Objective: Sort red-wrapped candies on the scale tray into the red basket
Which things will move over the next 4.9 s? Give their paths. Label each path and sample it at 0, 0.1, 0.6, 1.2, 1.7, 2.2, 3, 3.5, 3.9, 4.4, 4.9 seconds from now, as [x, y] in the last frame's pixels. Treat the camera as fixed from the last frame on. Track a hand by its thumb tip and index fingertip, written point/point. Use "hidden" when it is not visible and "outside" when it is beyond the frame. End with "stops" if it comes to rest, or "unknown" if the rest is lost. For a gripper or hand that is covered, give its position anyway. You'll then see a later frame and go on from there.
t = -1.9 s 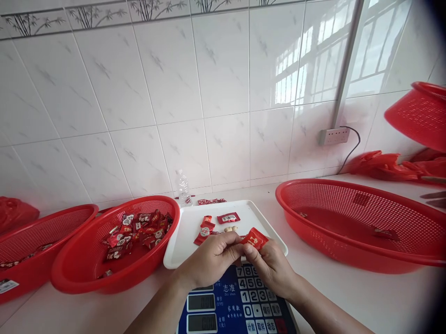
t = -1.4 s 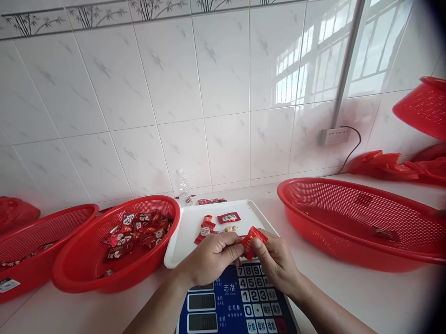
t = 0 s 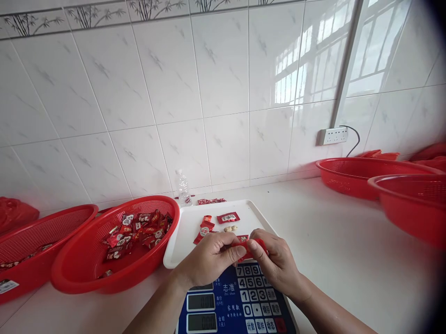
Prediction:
orange-red candy with gold lettering: [251, 248] [248, 253] [247, 247] [245, 247] [244, 247] [244, 245] stops

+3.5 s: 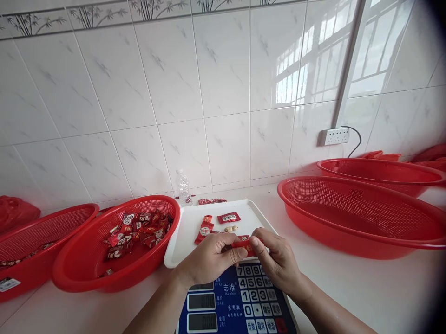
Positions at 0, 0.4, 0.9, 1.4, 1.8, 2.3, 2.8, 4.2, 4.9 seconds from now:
orange-red candy with gold lettering: [244, 246] [244, 246] [244, 245] [243, 245] [242, 243] [241, 241] [241, 230] hidden [236, 244]
red candy with white patterned panel: hidden hidden hidden hidden hidden hidden [223, 247] [222, 242] [213, 242]
left hand: [249, 248]/[242, 261] [249, 249]/[242, 262] [249, 248]/[243, 261] [251, 248]/[248, 259] [252, 250]/[257, 258] [248, 244]/[251, 250] [233, 227]/[235, 230] [217, 227]/[222, 222] [214, 220]/[217, 215]
right hand: [251, 236]/[256, 258] [251, 235]/[255, 257] [250, 236]/[257, 257] [248, 236]/[256, 257] [245, 237]/[253, 258] [246, 235]/[249, 254] [245, 232]/[249, 250] [234, 244]/[228, 230] [292, 203]/[285, 198]

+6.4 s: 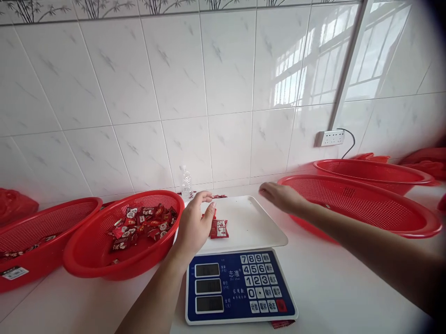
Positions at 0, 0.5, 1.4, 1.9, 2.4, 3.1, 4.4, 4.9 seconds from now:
left hand: [213, 202]/[212, 195] [206, 195]/[205, 189] [216, 201]/[214, 194] [223, 205]/[221, 196] [223, 208]/[222, 200] [161, 228]/[147, 226] [151, 253]/[156, 235] [157, 240]/[158, 233]
right hand: [262, 191]/[260, 194] [283, 193]/[283, 192] [215, 219]/[215, 220] unknown

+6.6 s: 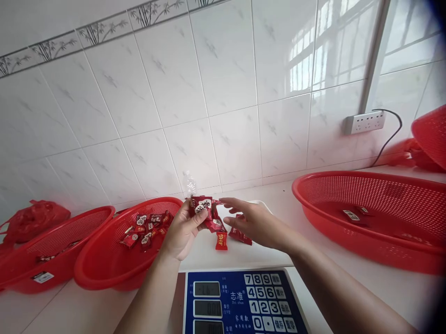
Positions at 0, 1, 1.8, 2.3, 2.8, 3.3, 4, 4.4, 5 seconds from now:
handful of red-wrapped candies: [206, 212] [216, 213] [212, 206] [214, 209] [211, 208] [211, 213] [231, 236] [230, 238] [234, 236]
left hand: [208, 208]/[205, 202] [221, 216]/[221, 206] [213, 208]/[210, 203] [217, 212]/[217, 205] [212, 211]/[205, 205] [214, 215]/[212, 205] [213, 234]/[217, 233] [219, 233]/[220, 233] [227, 239]/[229, 226]
right hand: [225, 219]/[217, 203] [228, 211]/[230, 220] [233, 205]/[239, 215] [231, 211]/[226, 203] [236, 208]/[228, 206] [239, 209]/[234, 211] [241, 222]/[240, 226] [239, 235]/[231, 233] [248, 227]/[235, 231]

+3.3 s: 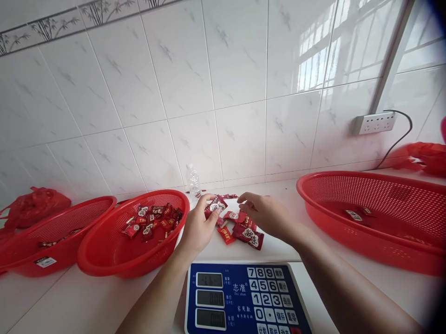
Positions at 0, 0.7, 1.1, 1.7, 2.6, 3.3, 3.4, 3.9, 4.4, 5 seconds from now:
handful of red-wrapped candies: [216, 207] [234, 230] [234, 232] [238, 231] [230, 233] [227, 231] [227, 231] [232, 234] [237, 231] [236, 231]
left hand: [219, 209]/[217, 198] [216, 227]/[220, 226] [223, 227]/[224, 227] [231, 232]/[233, 220] [219, 227]/[223, 228] [220, 228]/[226, 228] [220, 226]/[226, 228] [218, 218]/[221, 224] [228, 236]/[224, 231] [252, 245]/[210, 180]
right hand: [245, 204]/[239, 206] [246, 217]/[244, 221] [244, 229]/[235, 228] [253, 223]/[239, 225] [234, 227]/[225, 230] [229, 228]/[223, 234] [230, 228]/[223, 233] [235, 217]/[232, 223] [250, 232]/[235, 222] [234, 277]/[222, 183]

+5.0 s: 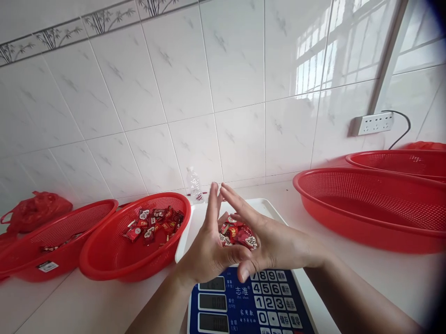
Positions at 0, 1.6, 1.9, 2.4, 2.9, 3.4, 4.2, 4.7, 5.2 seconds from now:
handful of red-wrapped candies: [237, 233] [237, 233] [237, 233] [237, 233] [237, 233] [237, 233] [237, 233] [234, 230] [231, 225]
right hand: [236, 279]/[222, 185] [205, 326]/[187, 263] [269, 226]/[255, 190] [320, 171]/[237, 173] [310, 173]/[238, 184] [307, 185]/[276, 217] [255, 201]/[243, 191] [248, 244]/[245, 242] [250, 220]/[241, 224]

